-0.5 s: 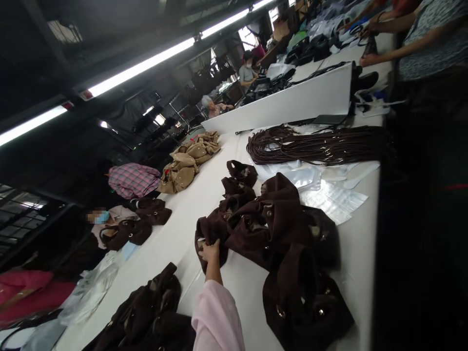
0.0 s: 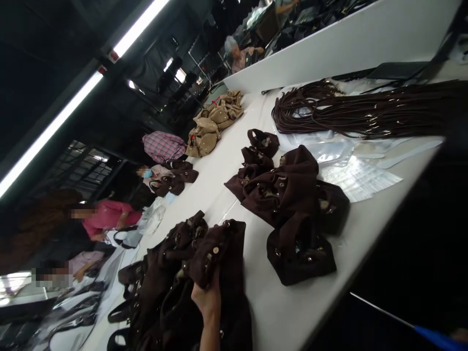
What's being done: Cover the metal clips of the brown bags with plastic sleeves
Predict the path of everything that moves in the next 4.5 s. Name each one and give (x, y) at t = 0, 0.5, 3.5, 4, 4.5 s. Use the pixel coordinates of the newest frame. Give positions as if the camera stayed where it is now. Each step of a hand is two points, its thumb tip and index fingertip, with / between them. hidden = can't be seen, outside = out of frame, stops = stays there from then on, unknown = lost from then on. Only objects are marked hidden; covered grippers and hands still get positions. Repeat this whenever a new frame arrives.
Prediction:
small dark brown handbag: (216, 253) outside (223, 350) stops
left hand: (218, 266)/(208, 264) outside unknown

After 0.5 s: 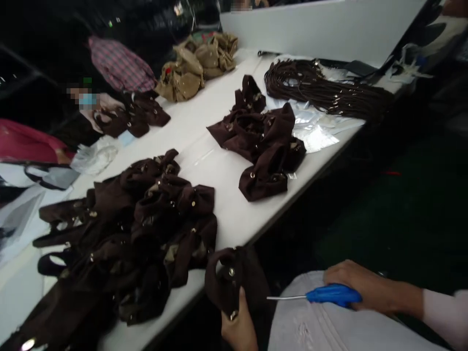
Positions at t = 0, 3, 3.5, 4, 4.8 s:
small dark brown handbag: (235, 283) (193, 245) stops
small dark brown handbag: (265, 175) (265, 175) (265, 175) (272, 178) (257, 256)

